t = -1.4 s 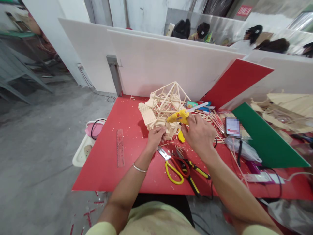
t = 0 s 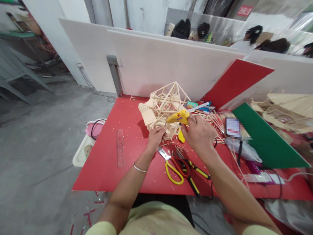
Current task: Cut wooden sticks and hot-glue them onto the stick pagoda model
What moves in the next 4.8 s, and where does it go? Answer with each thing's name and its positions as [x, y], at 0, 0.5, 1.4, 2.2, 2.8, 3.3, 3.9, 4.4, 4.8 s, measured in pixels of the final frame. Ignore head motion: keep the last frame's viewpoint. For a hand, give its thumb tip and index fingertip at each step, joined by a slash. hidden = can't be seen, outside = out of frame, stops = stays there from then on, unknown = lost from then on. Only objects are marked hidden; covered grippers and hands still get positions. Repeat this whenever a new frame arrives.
yellow hot glue gun: [180, 117] [180, 117] [183, 116] [197, 124] [208, 158] stops
left hand: [167, 127]/[167, 134] [167, 127]/[167, 134] [167, 127]/[167, 135] [163, 126]/[165, 132] [165, 140]/[163, 139] [167, 146]/[168, 147] [172, 146]/[172, 147] [172, 143]/[169, 148] [174, 146]/[169, 147]
right hand: [186, 124]/[188, 116] [186, 124]/[188, 116] [187, 123]/[190, 115] [196, 134]/[206, 130] [214, 165]/[215, 159] [188, 166]/[187, 162] [184, 151]/[183, 151] [175, 152]/[171, 149] [178, 152]/[172, 152]

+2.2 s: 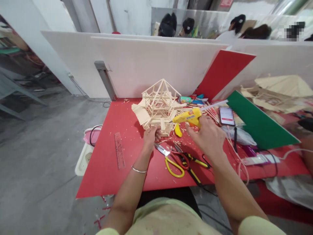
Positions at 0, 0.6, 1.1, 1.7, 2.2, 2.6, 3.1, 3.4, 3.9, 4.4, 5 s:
yellow hot glue gun: [190, 117] [206, 149] stops
short wooden stick: hidden hidden hidden hidden [174, 146] [171, 143] [165, 131] [166, 127] stops
left hand: [158, 124]/[161, 129] [162, 137]/[160, 136] [165, 142]/[166, 143] [169, 142]/[170, 142] [169, 139]/[167, 144] [170, 141]/[167, 143] [162, 126]/[166, 130] [168, 124]/[166, 127] unknown
right hand: [190, 126]/[199, 122] [212, 154]/[213, 149] [187, 158]/[186, 155] [182, 145]/[181, 145] [172, 147]/[169, 145] [175, 146]/[170, 148] [170, 131]/[167, 137] [167, 128]/[163, 131] stops

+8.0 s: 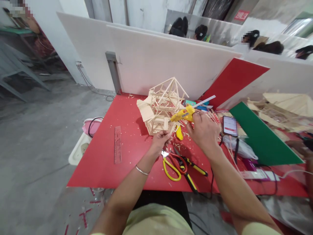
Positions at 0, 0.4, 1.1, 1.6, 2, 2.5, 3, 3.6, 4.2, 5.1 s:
yellow hot glue gun: [185, 114] [185, 114] [186, 113] [186, 112] [189, 114] [209, 159] stops
left hand: [172, 134]/[169, 134] [173, 134]/[169, 134] [172, 134]/[170, 134] [172, 134]/[169, 134] [172, 134]/[169, 133] [175, 136]/[172, 135] [172, 138]/[171, 137] [170, 125]/[169, 128] stops
right hand: [190, 121]/[194, 115] [191, 121]/[194, 116] [191, 120]/[194, 113] [190, 119]/[193, 112] [191, 122]/[196, 114] [206, 161]/[213, 163] [172, 138]/[167, 138] [171, 128]/[167, 129] [171, 130]/[167, 129] [173, 130]/[169, 121]

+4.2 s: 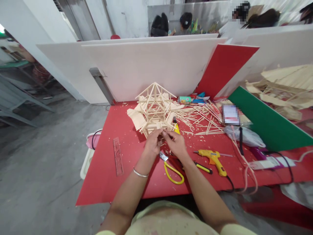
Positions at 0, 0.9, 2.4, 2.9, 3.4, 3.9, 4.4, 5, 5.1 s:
left hand: [164, 129]/[163, 130] [164, 131]/[162, 132] [165, 131]/[163, 132] [164, 131]/[163, 132] [164, 132]/[162, 132] [164, 132]/[162, 132] [164, 132]/[162, 132] [154, 136]/[158, 142] [155, 138]/[158, 144]
right hand: [164, 134]/[161, 134] [167, 134]/[162, 125] [167, 134]/[161, 125] [166, 134]/[162, 126] [166, 134]/[162, 126] [166, 133]/[162, 126] [166, 134]/[161, 126] [176, 150]/[171, 145] [175, 151]/[170, 146]

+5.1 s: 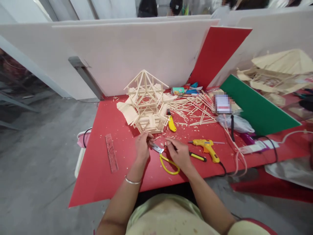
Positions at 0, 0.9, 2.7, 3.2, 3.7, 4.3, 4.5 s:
short wooden stick: hidden hidden [164, 123] [175, 122] [161, 141] [154, 123] [154, 123]
left hand: [148, 131]/[152, 137] [160, 137]/[159, 142] [154, 136]/[155, 134] [157, 136]/[158, 135] [159, 133]/[162, 141] [154, 121]/[155, 123] [155, 119]/[156, 121]
right hand: [169, 143]/[165, 138] [165, 156]/[161, 152] [170, 122]/[167, 121] [178, 122]/[177, 123] [163, 146]/[161, 149] [155, 125]/[153, 128] [154, 125]/[152, 128]

